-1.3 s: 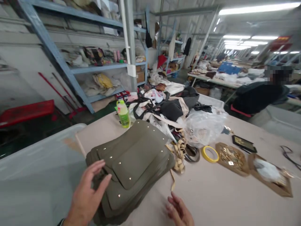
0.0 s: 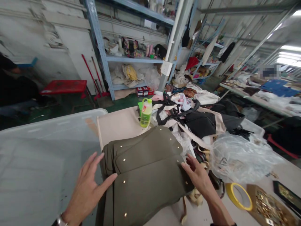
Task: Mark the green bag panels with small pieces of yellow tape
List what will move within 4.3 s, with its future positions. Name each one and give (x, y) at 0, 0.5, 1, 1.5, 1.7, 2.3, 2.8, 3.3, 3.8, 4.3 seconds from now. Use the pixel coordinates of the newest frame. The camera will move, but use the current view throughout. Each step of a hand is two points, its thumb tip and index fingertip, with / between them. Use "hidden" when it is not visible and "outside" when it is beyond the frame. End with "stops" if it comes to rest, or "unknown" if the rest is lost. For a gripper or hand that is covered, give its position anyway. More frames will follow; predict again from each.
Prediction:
stack of olive green studded bag panels: (148, 191) (149, 188) (150, 194) (152, 199) (152, 198) (151, 195) (153, 192) (163, 186) (150, 202) (148, 203)
stack of olive green studded bag panels: (141, 149) (141, 149) (141, 149) (141, 149) (141, 149) (144, 156) (144, 156) (143, 153) (142, 160) (143, 156)
left hand: (114, 172)/(104, 154) (110, 172)/(93, 166) (112, 196)/(114, 185) (114, 205)/(110, 197) (118, 190)/(110, 170) (138, 168)/(133, 152) (137, 165)/(137, 153) (137, 163)/(139, 154) (140, 163)/(141, 153) (144, 162)/(145, 155)
right hand: (185, 163)/(188, 154) (171, 149)/(171, 140) (181, 165)/(182, 158) unknown

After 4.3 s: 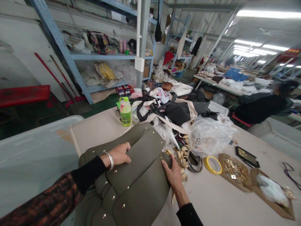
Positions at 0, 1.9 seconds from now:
stack of olive green studded bag panels: (139, 198) (146, 214)
left hand: (128, 161)/(129, 154) (101, 216)/(100, 213)
right hand: (164, 161)/(171, 154) (181, 177)/(187, 172)

